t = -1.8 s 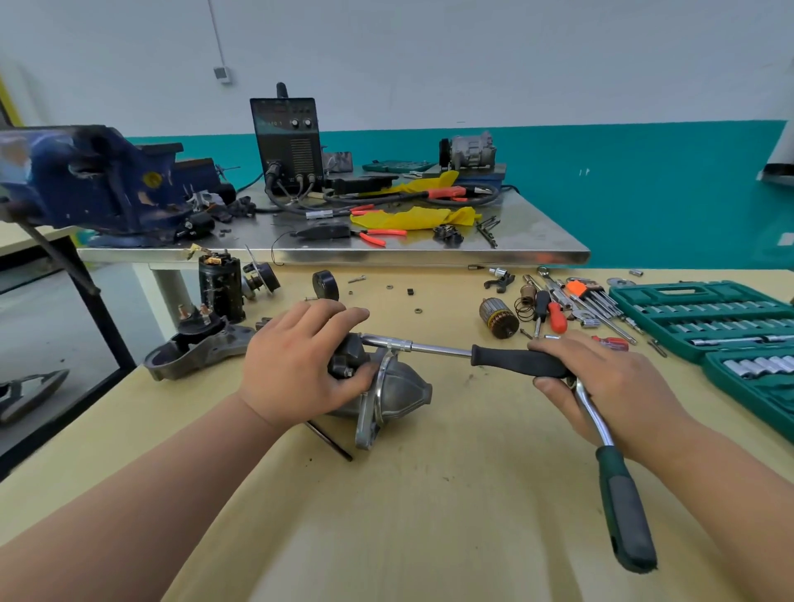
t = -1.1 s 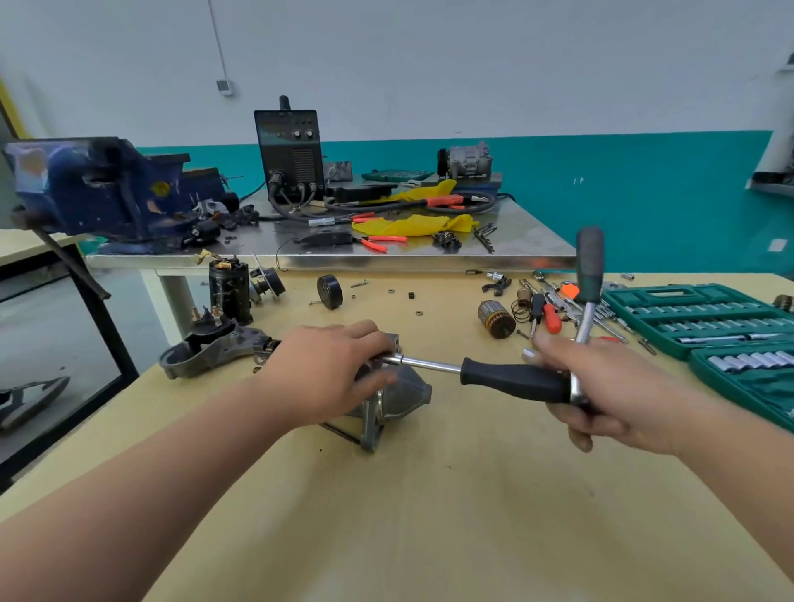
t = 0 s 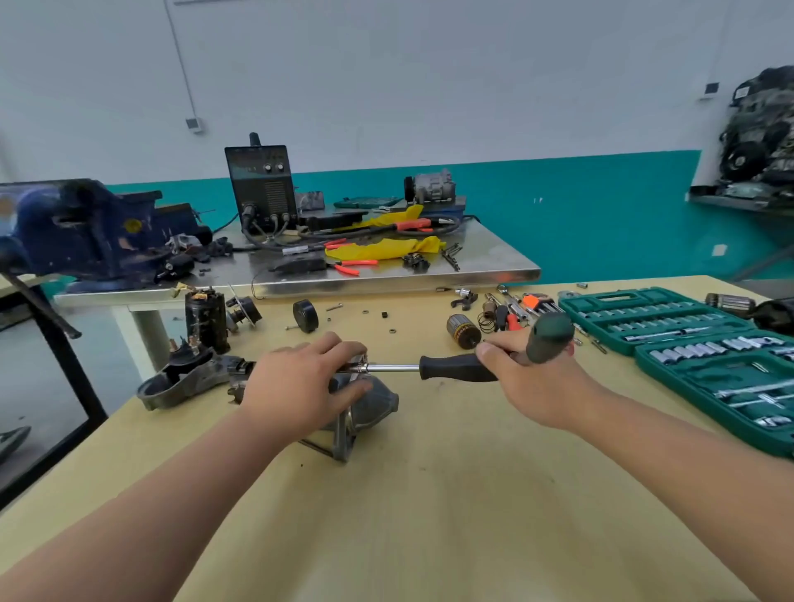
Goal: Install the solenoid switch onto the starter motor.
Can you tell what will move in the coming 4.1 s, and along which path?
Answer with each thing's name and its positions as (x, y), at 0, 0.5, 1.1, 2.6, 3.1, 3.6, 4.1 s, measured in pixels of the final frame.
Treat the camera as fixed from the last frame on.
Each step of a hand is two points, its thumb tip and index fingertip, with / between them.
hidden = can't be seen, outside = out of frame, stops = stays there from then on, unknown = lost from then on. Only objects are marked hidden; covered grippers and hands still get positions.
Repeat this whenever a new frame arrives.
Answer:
starter motor with solenoid: (341, 402) (338, 406) (333, 408) (351, 319) (395, 359) (406, 348) (388, 357)
green-handled ratchet wrench: (546, 340) (542, 466) (600, 408) hidden (561, 454) stops
black-handled socket driver: (429, 367) (429, 368) (487, 366) hidden hidden (487, 375) (487, 375)
left hand: (371, 385)/(366, 355) (372, 368)/(362, 356) (354, 376)/(340, 366) (399, 314)/(358, 305) (381, 318)/(396, 306) (407, 334)/(401, 305) (367, 313)/(403, 304)
right hand: (475, 336)/(480, 365) (473, 369)/(467, 356) (531, 343)/(521, 346) (370, 371)/(353, 294) (437, 392)/(412, 308) (357, 228)/(352, 236) (404, 282)/(397, 275)

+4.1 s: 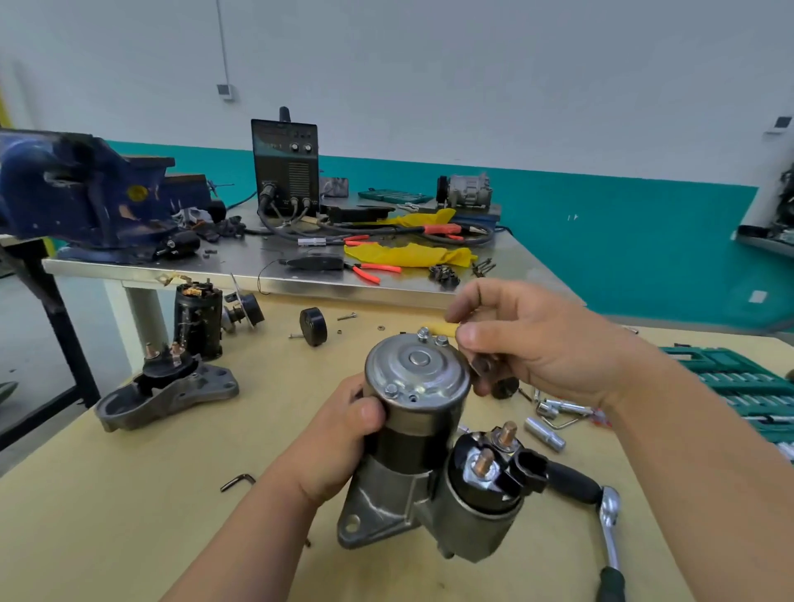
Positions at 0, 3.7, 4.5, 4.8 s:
starter motor with solenoid: (424, 449) (440, 370) (339, 359) (333, 358)
left hand: (405, 390)/(448, 362) (401, 288)/(422, 324) (302, 270)/(322, 300) (295, 271)/(328, 309)
right hand: (456, 338)/(448, 326) (515, 298)/(503, 287) (380, 405)/(378, 401) (398, 356)/(394, 364)

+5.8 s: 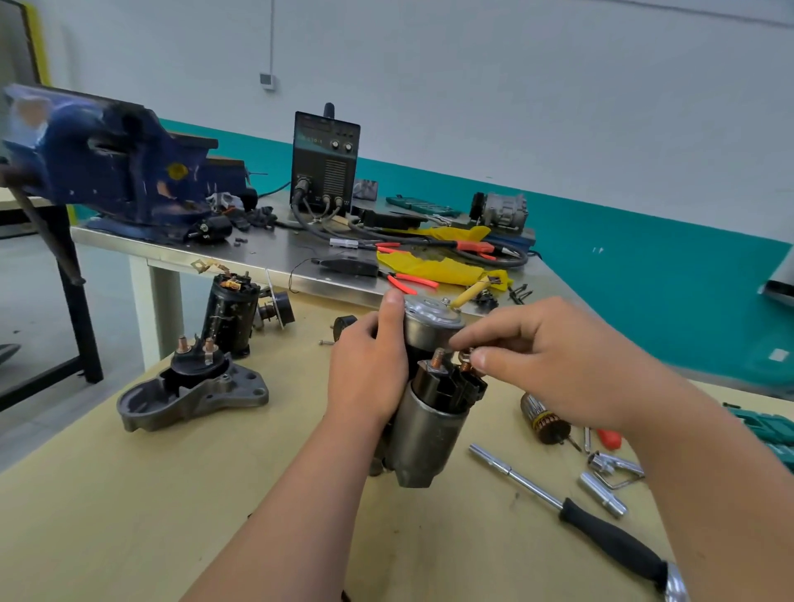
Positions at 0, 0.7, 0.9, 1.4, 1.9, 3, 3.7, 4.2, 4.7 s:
starter motor with solenoid: (432, 391) (416, 389) (420, 396) (431, 396) (470, 455) (438, 447) (439, 448) stops
small terminal nut: (466, 356) hidden hidden hidden hidden (545, 499) (500, 485) (498, 484) (500, 491)
left hand: (392, 293)/(409, 343) (393, 293)/(408, 344) (390, 295)/(408, 346) (399, 295)/(418, 344) (467, 332)/(445, 371) (424, 327)/(416, 374) stops
right hand: (461, 349)/(437, 345) (436, 358)/(428, 338) (416, 334)/(438, 350) (472, 299)/(450, 364) (521, 354)/(498, 365) (520, 503)/(511, 505) (499, 484)/(496, 491) (499, 483)/(499, 495) (500, 489)/(499, 499)

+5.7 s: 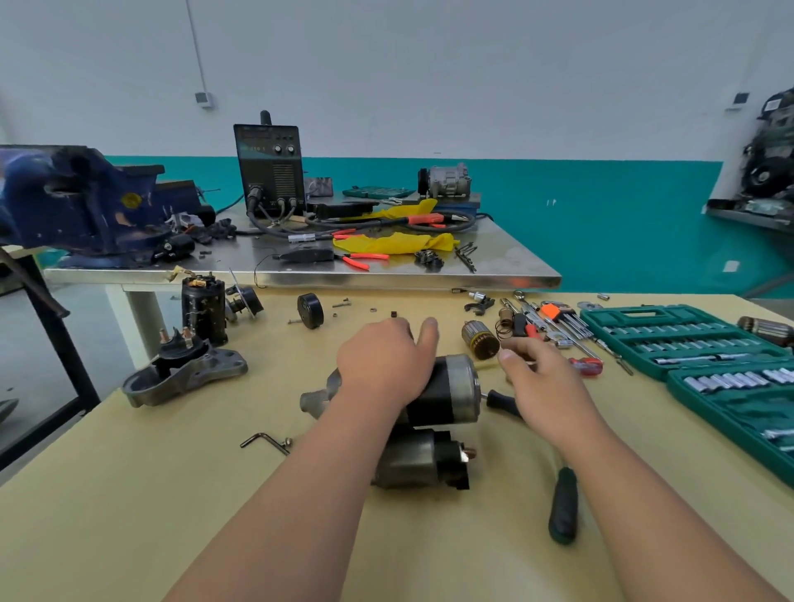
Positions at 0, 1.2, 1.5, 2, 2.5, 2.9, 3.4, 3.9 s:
green-handled ratchet wrench: (566, 490) (609, 480) (568, 480) (623, 456) (647, 433) (664, 417) stops
black-handled socket driver: (500, 401) (489, 315) (484, 343) (633, 446) (633, 424) (633, 409) (633, 409) hidden
L-shaped hex key: (273, 442) (273, 442) (273, 442) (273, 442) (273, 442) (298, 453) (383, 509) (597, 461)
left hand: (426, 311)/(404, 351) (477, 301)/(487, 322) (476, 325)/(504, 347) (635, 439)/(619, 449) (406, 391)/(409, 404) (291, 421)/(281, 422) (351, 525)/(364, 534) (582, 432)/(578, 420)
right hand: (498, 349)/(493, 335) (641, 359)/(546, 339) (586, 382)/(555, 368) (587, 389)/(584, 405) (566, 364)/(582, 329) (533, 402)/(538, 364) (549, 415)/(549, 389) (607, 403)/(598, 383)

